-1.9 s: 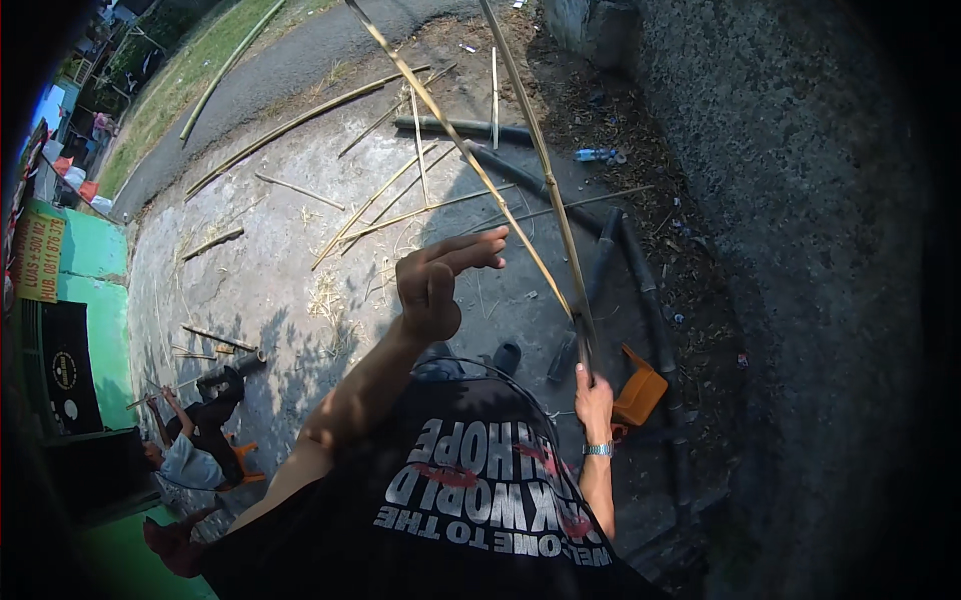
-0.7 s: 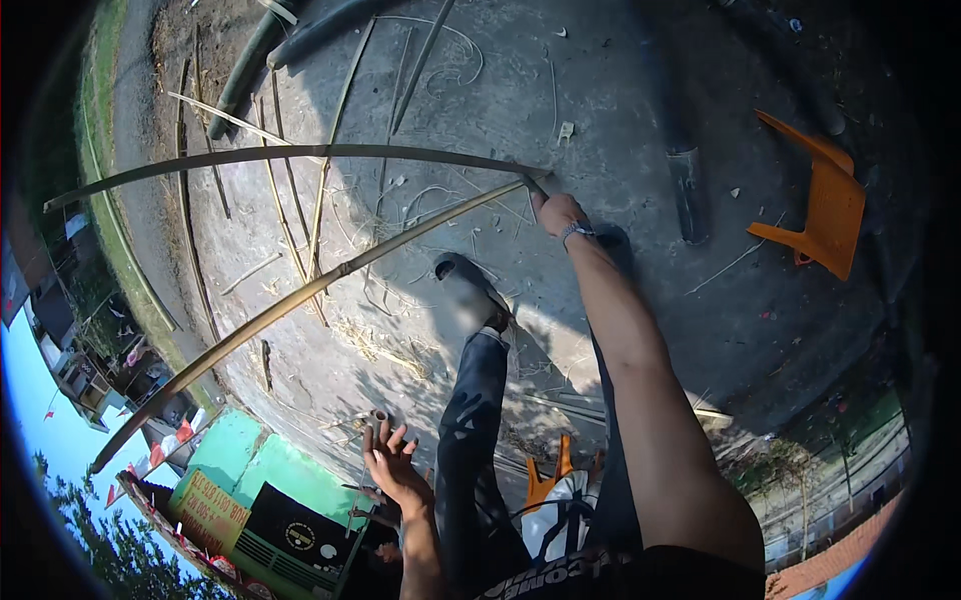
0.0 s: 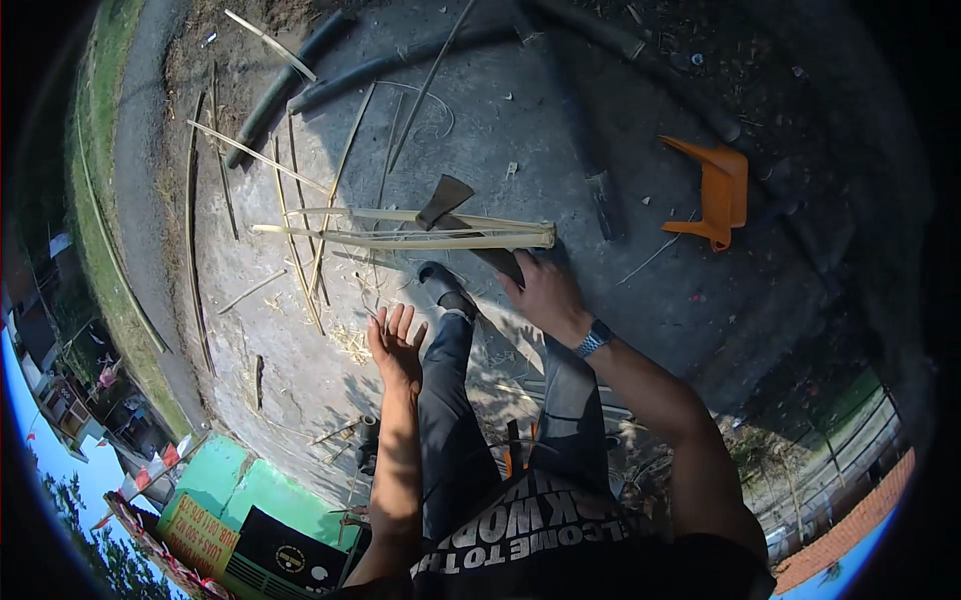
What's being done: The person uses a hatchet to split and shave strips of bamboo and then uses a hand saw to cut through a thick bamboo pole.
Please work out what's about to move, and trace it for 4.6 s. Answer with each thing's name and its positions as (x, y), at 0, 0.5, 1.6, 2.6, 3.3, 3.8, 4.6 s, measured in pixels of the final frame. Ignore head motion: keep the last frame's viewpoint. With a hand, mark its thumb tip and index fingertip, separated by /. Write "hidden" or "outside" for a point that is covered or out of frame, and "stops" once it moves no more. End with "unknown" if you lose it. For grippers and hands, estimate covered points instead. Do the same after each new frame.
hatchet: (468, 228) (502, 381) (529, 279) (574, 420) (570, 424) (646, 383) (658, 299)
split bamboo strip: (405, 242) (443, 197) (152, 324) (329, 48) stops
split bamboo strip: (417, 216) (319, 443) (469, 54) stops
left hand: (367, 317)/(383, 302) (344, 206)/(358, 195) (144, 332)/(166, 304) (175, 498)/(168, 470) (291, 366)/(302, 356) (401, 435)/(393, 423) (348, 371)/(345, 359)
right hand: (503, 274)/(520, 257) (556, 574)/(609, 499) (479, 429)/(546, 383) (550, 438)/(568, 434) (555, 441)/(575, 431) (638, 393)/(654, 386) (661, 289)/(660, 296)

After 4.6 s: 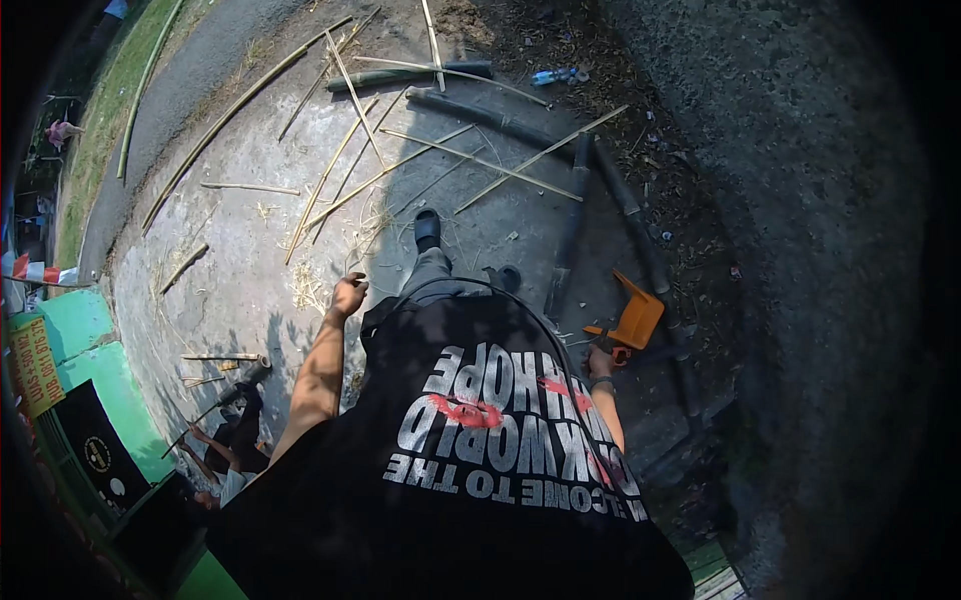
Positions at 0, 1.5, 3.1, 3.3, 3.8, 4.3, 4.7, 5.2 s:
hatchet: (583, 345) (537, 327) (486, 226) stops
orange plastic stool: (635, 316) (635, 316) (635, 316) (635, 316) (635, 316) (635, 316) (638, 343) (603, 348)
left hand: (366, 280)/(365, 272) (379, 332)/(379, 323) (481, 296)/(484, 287) (527, 306)/(526, 296) (608, 287)/(607, 286) (747, 277)/(743, 272) (672, 342)/(675, 330) (627, 335)/(630, 319)
right hand: (588, 339)/(585, 343) (546, 339)/(550, 341) (559, 444)/(557, 443) (626, 454)/(627, 450) (586, 447)/(583, 443) (659, 450)/(657, 448) (656, 374)/(650, 375) (629, 353)/(644, 343)

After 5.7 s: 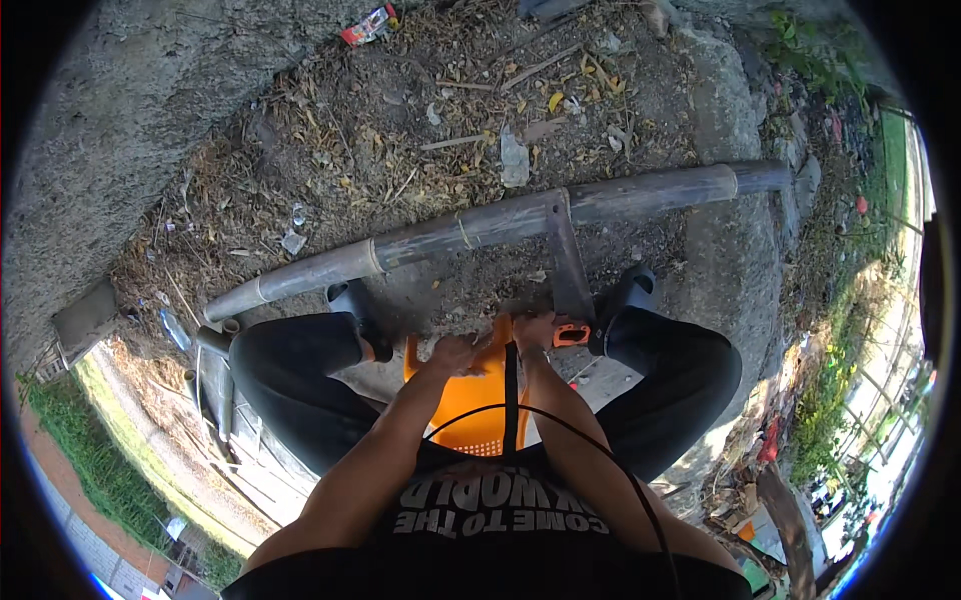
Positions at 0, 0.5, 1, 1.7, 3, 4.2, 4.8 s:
orange plastic stool: (470, 390) (474, 374) (500, 370) (473, 374) stops
hand saw with orange handle: (568, 279) (566, 257) (566, 245) (502, 267) (485, 305) (532, 304) (590, 311)
long thick dark bamboo pole: (510, 220) (510, 220) (510, 220) (510, 220) (466, 225) (492, 214) (490, 243)
left hand: (482, 372)/(489, 329) (488, 377)/(512, 345) (497, 350)/(502, 336) (459, 278)/(476, 295) (469, 241)/(454, 203) (472, 230)/(453, 200) (462, 258)/(456, 216)
right hand: (519, 312)/(557, 303) (557, 287)/(592, 295) (556, 285)/(563, 281) (515, 307)/(529, 265) (504, 357)/(510, 358) (534, 364)/(536, 350) (592, 393)/(598, 379)

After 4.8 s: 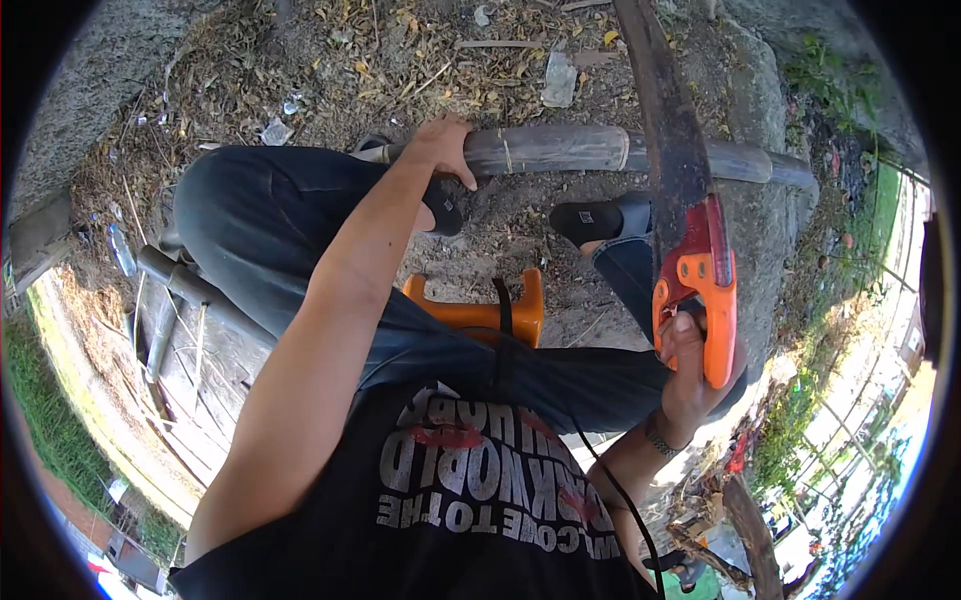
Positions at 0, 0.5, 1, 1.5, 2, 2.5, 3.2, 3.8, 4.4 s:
hand saw with orange handle: (683, 195) (559, 207) (530, 207) (530, 214) (528, 213) (531, 222) (524, 217) (531, 218) (529, 208)
long thick dark bamboo pole: (514, 150) (484, 127) (463, 127) (459, 124) (456, 124) (471, 147) stops
left hand: (468, 176)/(465, 130) (453, 156)/(448, 112) (451, 152)/(452, 114) (452, 148)/(450, 115) (459, 153)/(458, 102) (386, 137)/(395, 101) (463, 120)/(454, 29) (413, 142)/(407, 77) (413, 133)/(394, 124)
right hand: (683, 309)/(687, 292) (569, 289)/(572, 277) (546, 288)/(549, 287) (545, 302)/(549, 300) (543, 306)/(548, 310) (545, 305)/(550, 307) (539, 296)/(543, 291) (554, 292)/(551, 292) (550, 286)/(549, 279)

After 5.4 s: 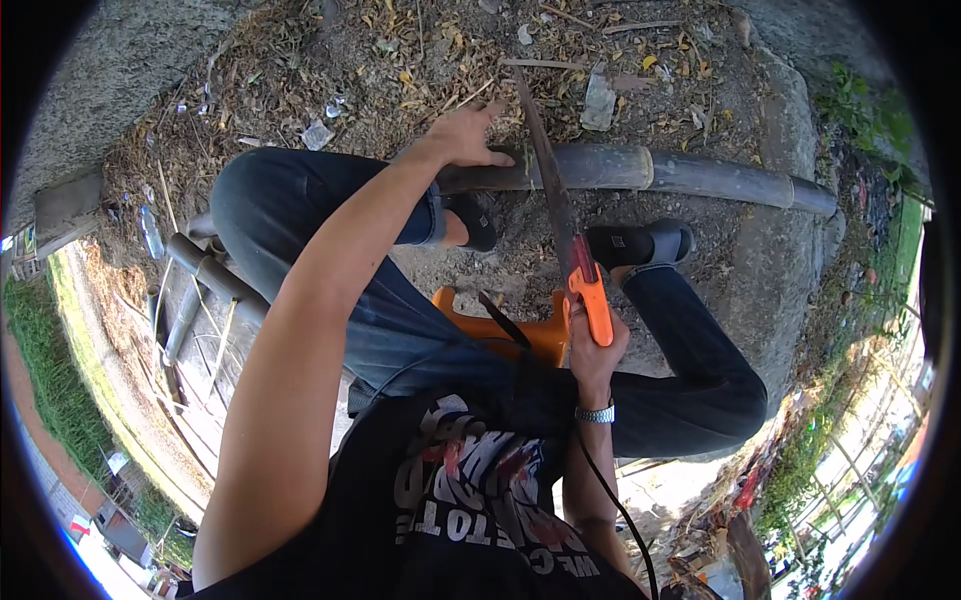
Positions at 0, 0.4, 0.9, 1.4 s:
long thick dark bamboo pole: (522, 167) (519, 156) (514, 138) (496, 134)
left hand: (498, 159)/(500, 91) (488, 178)/(489, 126) (495, 162)/(485, 115) (495, 158)/(485, 115)
right hand: (577, 299)/(578, 293) (567, 307)/(571, 305) (564, 299)/(568, 303) (568, 329)/(572, 332)

